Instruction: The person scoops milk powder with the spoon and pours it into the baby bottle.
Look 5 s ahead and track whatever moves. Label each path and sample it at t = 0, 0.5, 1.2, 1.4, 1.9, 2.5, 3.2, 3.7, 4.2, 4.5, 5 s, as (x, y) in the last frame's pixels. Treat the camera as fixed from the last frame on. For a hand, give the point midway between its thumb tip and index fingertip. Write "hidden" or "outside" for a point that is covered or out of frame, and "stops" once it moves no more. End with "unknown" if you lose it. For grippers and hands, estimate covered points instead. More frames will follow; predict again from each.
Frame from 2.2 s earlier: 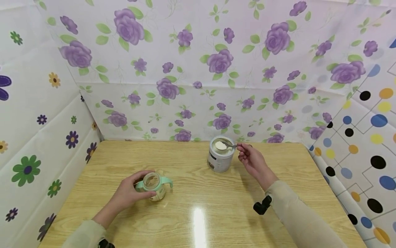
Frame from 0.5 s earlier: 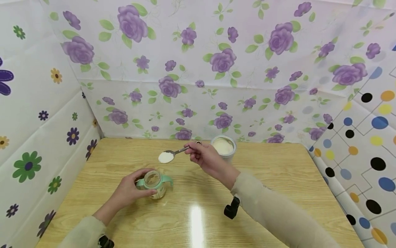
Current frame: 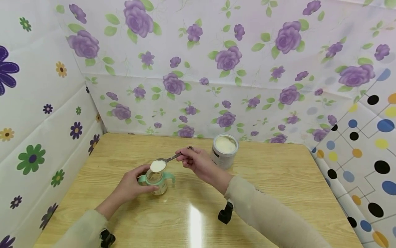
gray-brown spoon: (170, 159) (168, 163) (165, 164) (164, 165) (161, 172) (162, 171) (162, 171) (166, 163) (188, 148) (217, 138) (238, 140)
right hand: (177, 151) (172, 154) (167, 156) (165, 157) (161, 167) (163, 169) (164, 166) (168, 155) (196, 142) (223, 133) (242, 136)

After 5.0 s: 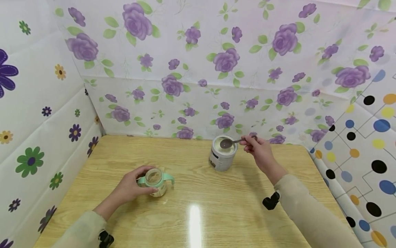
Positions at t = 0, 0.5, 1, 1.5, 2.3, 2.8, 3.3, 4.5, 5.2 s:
left hand: (156, 176) (156, 177) (160, 168) (191, 150) (216, 146) (218, 147) stops
right hand: (240, 137) (237, 140) (236, 140) (236, 140) (236, 140) (237, 141) (236, 138) (235, 143) (237, 142)

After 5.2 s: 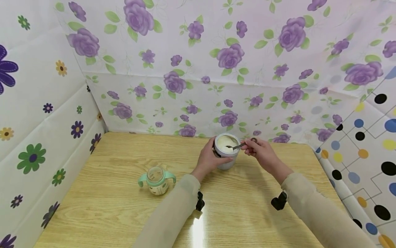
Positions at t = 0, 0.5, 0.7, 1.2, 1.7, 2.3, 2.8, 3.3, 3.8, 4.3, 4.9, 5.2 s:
left hand: (223, 147) (223, 147) (223, 147) (223, 147) (223, 147) (223, 147) (223, 147) (223, 147) (221, 145) (217, 142) (185, 156) (168, 164)

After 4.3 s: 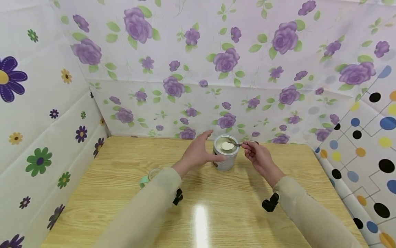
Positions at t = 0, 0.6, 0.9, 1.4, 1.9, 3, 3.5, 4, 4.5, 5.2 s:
gray-brown spoon: (238, 145) (238, 145) (238, 145) (237, 145) (237, 145) (232, 137) (204, 139) (175, 150) (169, 160) (165, 163)
left hand: (216, 143) (184, 157) (167, 165) (159, 172) (159, 176) stops
right hand: (242, 141) (242, 141) (242, 141) (242, 141) (242, 142) (237, 133) (209, 134) (182, 143) (174, 151) (167, 155)

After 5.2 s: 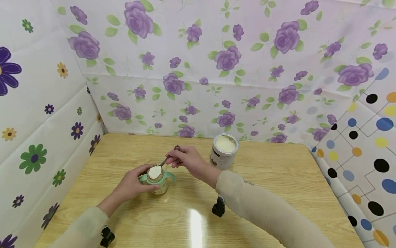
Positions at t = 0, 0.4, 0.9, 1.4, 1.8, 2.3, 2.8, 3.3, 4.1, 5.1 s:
gray-brown spoon: (164, 162) (161, 165) (160, 170) (161, 171) (162, 172) (163, 171) (164, 167) (170, 158) (232, 133) (236, 143)
right hand: (166, 153) (161, 157) (160, 163) (161, 165) (163, 168) (164, 170) (165, 162) (176, 150) (238, 130) (240, 140)

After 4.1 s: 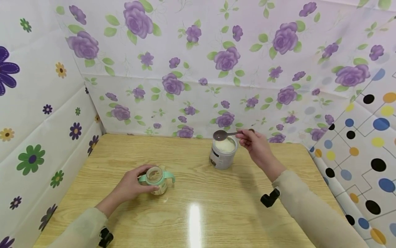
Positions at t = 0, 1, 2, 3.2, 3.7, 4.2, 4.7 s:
gray-brown spoon: (231, 134) (235, 144) (235, 143) (235, 143) (237, 142) (237, 141) (231, 139)
left hand: (157, 175) (158, 175) (213, 146) (220, 147) stops
right hand: (237, 130) (239, 140) (239, 139) (238, 139) (239, 137) (235, 139) (230, 138)

